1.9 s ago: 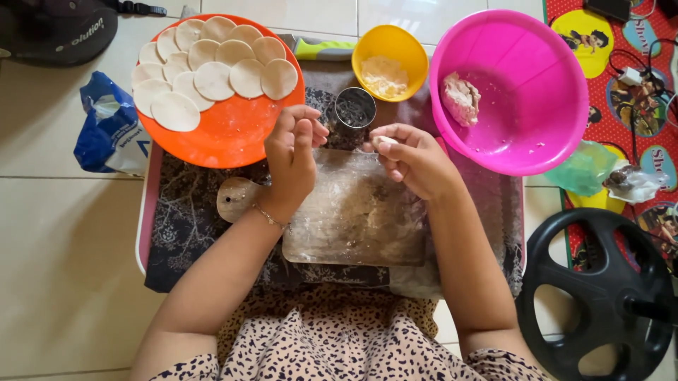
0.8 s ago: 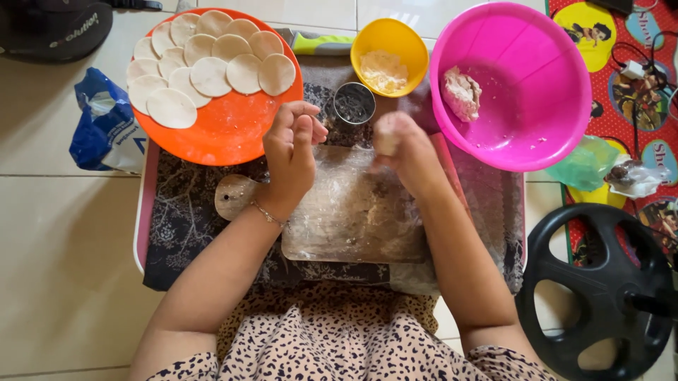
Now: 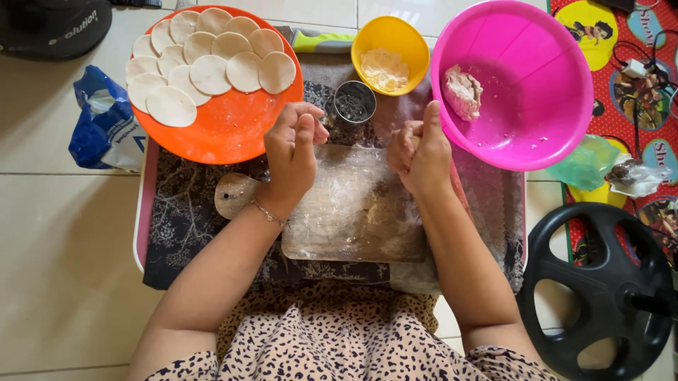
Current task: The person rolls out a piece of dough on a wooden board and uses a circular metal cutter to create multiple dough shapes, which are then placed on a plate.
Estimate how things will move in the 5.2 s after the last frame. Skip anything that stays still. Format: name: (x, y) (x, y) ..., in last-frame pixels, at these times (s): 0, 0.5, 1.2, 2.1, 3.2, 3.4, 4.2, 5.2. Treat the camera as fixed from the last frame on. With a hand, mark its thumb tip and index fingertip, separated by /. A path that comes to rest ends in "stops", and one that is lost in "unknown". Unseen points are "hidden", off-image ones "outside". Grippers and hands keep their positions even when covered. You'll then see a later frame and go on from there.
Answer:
small ball of white dough: (395, 141) (386, 139) hidden hidden (407, 143) (406, 139) (402, 124) hidden
left hand: (306, 114)/(322, 118) (307, 115)/(323, 120) (308, 114)/(325, 123) (310, 116)/(326, 127) (310, 115)/(325, 127) (310, 115)/(325, 126) (333, 123)/(339, 137) (349, 155)/(328, 150)
right hand: (445, 106)/(412, 154) (391, 120)/(374, 121) (386, 118)/(383, 144) (432, 107)/(416, 143) (431, 101)/(400, 131) (443, 99)/(413, 146) (394, 115)/(395, 113) (426, 103)/(410, 149)

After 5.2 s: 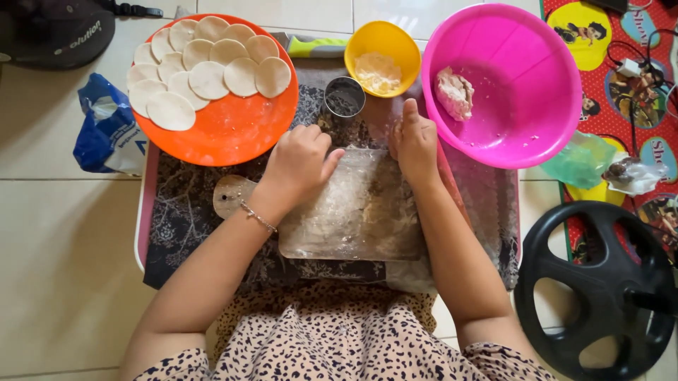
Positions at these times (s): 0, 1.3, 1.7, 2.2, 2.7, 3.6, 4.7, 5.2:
left hand: (344, 155)/(323, 150) (321, 124)/(335, 136) (318, 120)/(335, 134) (318, 119)/(335, 136) (311, 115)/(334, 135) stops
right hand: (418, 103)/(404, 149) (413, 112)/(397, 149) (389, 125)/(383, 129) (405, 110)/(401, 143) (438, 109)/(408, 155) (389, 120)/(378, 132) (381, 135)/(376, 127) (418, 106)/(414, 153)

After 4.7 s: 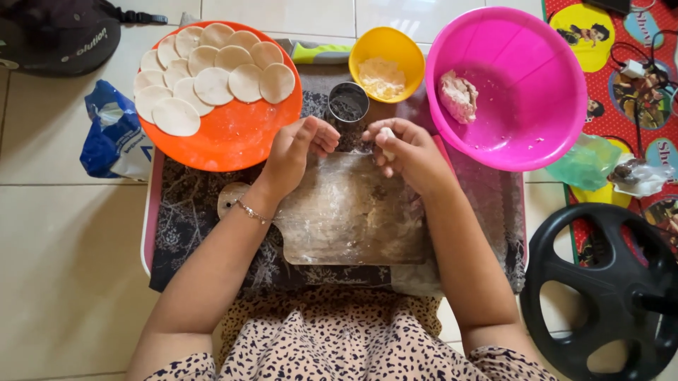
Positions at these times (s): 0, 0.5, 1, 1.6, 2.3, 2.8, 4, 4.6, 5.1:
small ball of white dough: (387, 142) hidden hidden (408, 152) (397, 151) (389, 150) hidden (398, 139) (398, 145)
right hand: (382, 136)/(377, 129) (418, 107)/(415, 153) (384, 142)/(375, 122) (408, 133)/(410, 126) (436, 111)/(405, 144) (384, 136)/(377, 134) (400, 126)/(399, 150) (387, 131)/(388, 121) (459, 110)/(430, 157)

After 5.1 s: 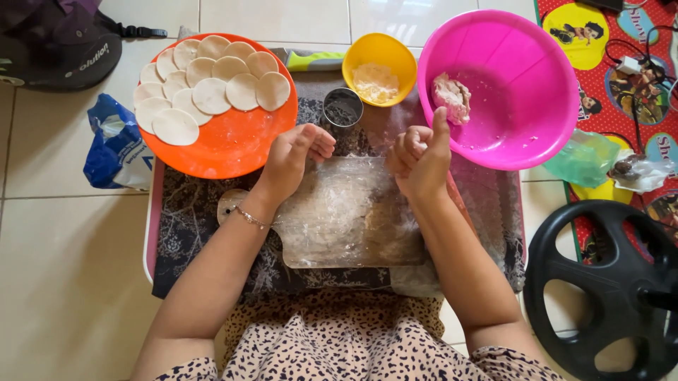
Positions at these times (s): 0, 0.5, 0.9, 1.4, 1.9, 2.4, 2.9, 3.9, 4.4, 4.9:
right hand: (450, 110)/(424, 156) (385, 128)/(378, 140) (432, 107)/(414, 154) (383, 138)/(376, 128) (435, 107)/(414, 153) (385, 131)/(371, 122) (387, 134)/(384, 110) (392, 161)/(371, 132) (406, 117)/(377, 145) (390, 139)/(383, 133)

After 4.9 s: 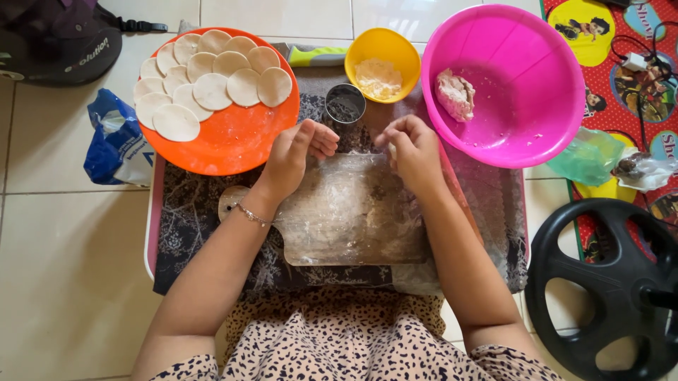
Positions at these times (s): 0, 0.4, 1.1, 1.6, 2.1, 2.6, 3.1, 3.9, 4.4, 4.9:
small ball of white dough: (392, 151) (371, 156) (348, 155) (344, 159) (353, 155) (356, 161) (356, 154) (360, 156) (368, 151) (375, 147)
left hand: (307, 119)/(335, 139) (344, 148)/(342, 137) (357, 172)/(353, 134) (352, 167)/(351, 145) (356, 169)/(352, 138) (364, 177)/(351, 147) (360, 170)/(354, 138) (359, 168)/(354, 140) (375, 201)/(364, 168) (369, 203)/(364, 170)
right hand: (392, 136)/(385, 130) (365, 158)/(369, 111) (353, 167)/(358, 116) (350, 171)/(353, 120) (361, 152)/(355, 131) (361, 147)/(361, 172) (394, 119)/(364, 153) (397, 120)/(369, 150) (414, 127)/(387, 173) (395, 128)/(381, 132)

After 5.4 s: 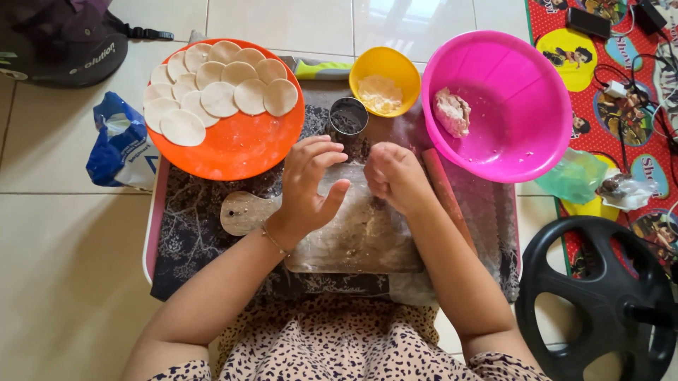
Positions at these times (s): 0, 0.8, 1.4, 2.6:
small ball of white dough: hidden hidden (324, 160) (309, 168)
left hand: (349, 184)/(348, 154) (337, 162)/(335, 167) (318, 134)/(330, 140) (301, 124)/(312, 153)
right hand: (385, 145)/(376, 163) (401, 143)/(336, 147) (405, 128)/(389, 136) (401, 137)/(387, 149)

